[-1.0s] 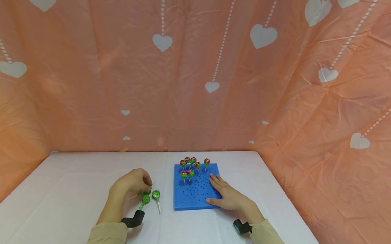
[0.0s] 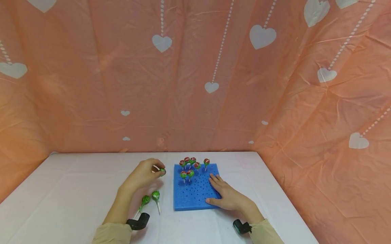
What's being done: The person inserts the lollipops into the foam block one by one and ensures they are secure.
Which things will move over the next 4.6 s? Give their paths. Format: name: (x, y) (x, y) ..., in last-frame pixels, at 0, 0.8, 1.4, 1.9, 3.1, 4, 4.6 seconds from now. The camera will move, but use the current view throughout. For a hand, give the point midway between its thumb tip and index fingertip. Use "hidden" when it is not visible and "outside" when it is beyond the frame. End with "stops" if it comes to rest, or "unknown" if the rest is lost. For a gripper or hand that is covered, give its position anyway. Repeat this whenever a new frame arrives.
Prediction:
green and red wrapped lollipop: (162, 171) (174, 167) (187, 168) (193, 168) (196, 169) (196, 172) (196, 173)
left hand: (162, 172) (175, 168) (187, 168) (194, 169) (196, 169) (196, 172) (195, 173)

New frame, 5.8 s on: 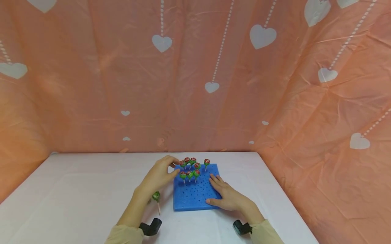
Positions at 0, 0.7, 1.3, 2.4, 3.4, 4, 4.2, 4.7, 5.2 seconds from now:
green and red wrapped lollipop: (146, 200) (146, 200) (146, 200) (145, 199) (152, 179) (161, 170) (166, 169) (177, 165) (191, 165)
left hand: (177, 168) (158, 181) (149, 193) (145, 198) (152, 179) (161, 171) (165, 169) (176, 165) (191, 164)

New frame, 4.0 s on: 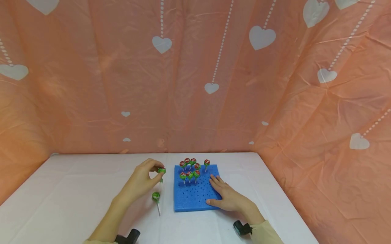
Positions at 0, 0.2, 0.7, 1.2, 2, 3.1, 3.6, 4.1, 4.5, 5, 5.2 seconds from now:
green and red wrapped lollipop: (161, 171) (166, 169) (177, 166) (191, 165) (202, 168) (203, 171) (203, 173) (203, 173) stops
left hand: (161, 172) (165, 170) (176, 166) (191, 165) (201, 167) (202, 172) stops

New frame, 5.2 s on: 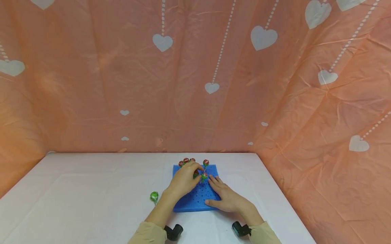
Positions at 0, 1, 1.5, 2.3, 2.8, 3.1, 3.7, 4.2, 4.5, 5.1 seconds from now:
green and red wrapped lollipop: (154, 196) (154, 196) (154, 196) (154, 196) (154, 195) (154, 194) (155, 187) (158, 182) (162, 179) (176, 175)
left hand: (200, 174) (176, 165) (165, 176) (155, 193) (153, 198) (153, 197) (154, 190) (158, 184) (163, 180) (178, 175)

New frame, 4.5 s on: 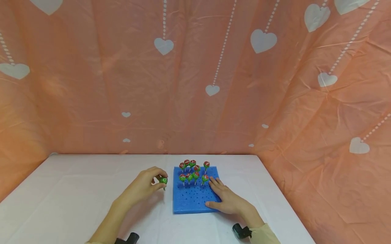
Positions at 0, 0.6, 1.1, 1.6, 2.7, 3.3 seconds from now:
green and red wrapped lollipop: (163, 180) (177, 176) (188, 176) (196, 174) (209, 175) (209, 175)
left hand: (164, 182) (178, 177) (188, 176) (197, 175) (210, 176) (210, 176)

